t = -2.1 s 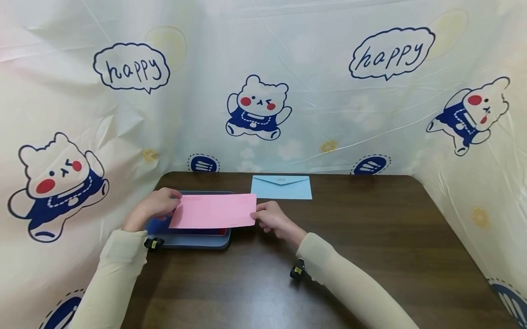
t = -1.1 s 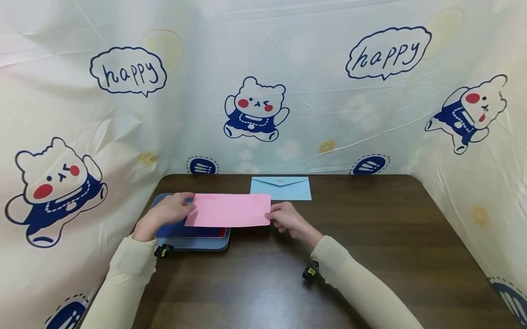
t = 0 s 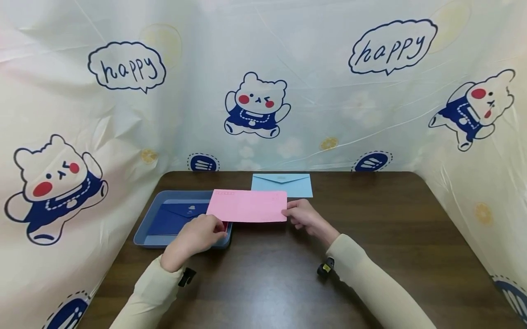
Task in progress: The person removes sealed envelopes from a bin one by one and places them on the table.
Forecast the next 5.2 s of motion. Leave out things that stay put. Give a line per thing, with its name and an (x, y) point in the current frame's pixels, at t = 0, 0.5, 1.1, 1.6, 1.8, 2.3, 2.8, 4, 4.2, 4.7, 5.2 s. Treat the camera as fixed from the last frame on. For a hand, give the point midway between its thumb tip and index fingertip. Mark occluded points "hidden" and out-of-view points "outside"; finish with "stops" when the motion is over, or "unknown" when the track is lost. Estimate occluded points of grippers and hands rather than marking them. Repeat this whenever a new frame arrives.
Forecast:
pink envelope: (248, 206) (253, 204) (260, 207) (269, 209) (273, 210) (278, 212) (281, 213) (283, 213) stops
right hand: (273, 213) (279, 212) (287, 216) (296, 218) (298, 218) (303, 219) (306, 220) (308, 220) (308, 219) (309, 217) (310, 214)

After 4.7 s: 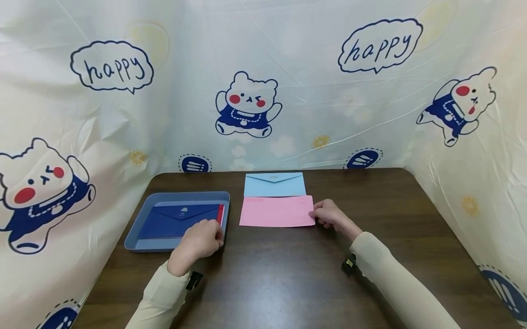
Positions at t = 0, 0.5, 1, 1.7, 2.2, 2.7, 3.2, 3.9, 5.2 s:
right hand: (303, 216) (303, 212) (306, 210) (292, 230) stops

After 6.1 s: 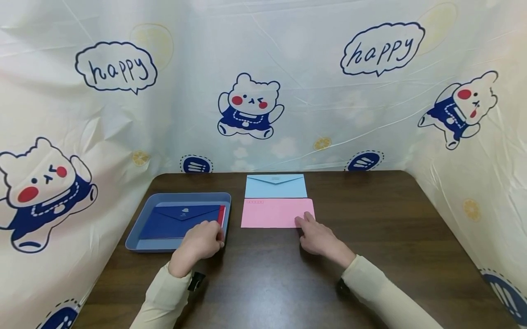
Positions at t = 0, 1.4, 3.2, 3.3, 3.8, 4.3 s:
left hand: (214, 245) (185, 221) (145, 203) (146, 203) (148, 203) (150, 206)
right hand: (290, 230) (263, 210) (218, 196) (213, 198) (199, 208) (203, 216)

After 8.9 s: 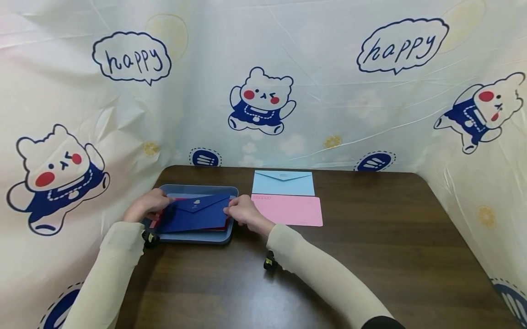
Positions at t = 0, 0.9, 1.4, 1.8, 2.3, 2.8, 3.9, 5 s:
dark blue envelope: (194, 213) (201, 212) (204, 212) (208, 211) (213, 209) (219, 210) (229, 212) (238, 212)
left hand: (161, 202) (166, 204) (167, 204) (169, 201) (178, 203) (183, 205) (218, 239) (219, 241)
right hand: (217, 212) (226, 213) (230, 213) (233, 212) (237, 211) (243, 212) (254, 215) (263, 216)

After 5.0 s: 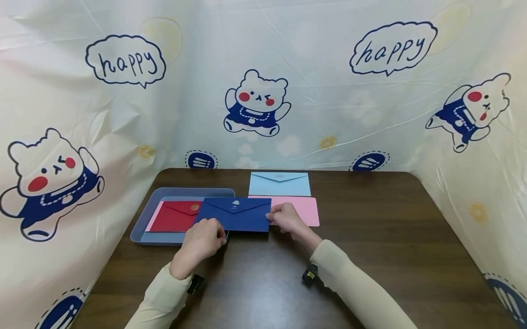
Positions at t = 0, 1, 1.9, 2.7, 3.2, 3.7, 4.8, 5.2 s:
dark blue envelope: (235, 214) (245, 216) (253, 218) (259, 220) (262, 222) (267, 223) (273, 232) (275, 237)
right hand: (259, 217) (273, 222) (280, 223) (288, 224) (292, 227) (296, 228) (302, 235) (305, 238)

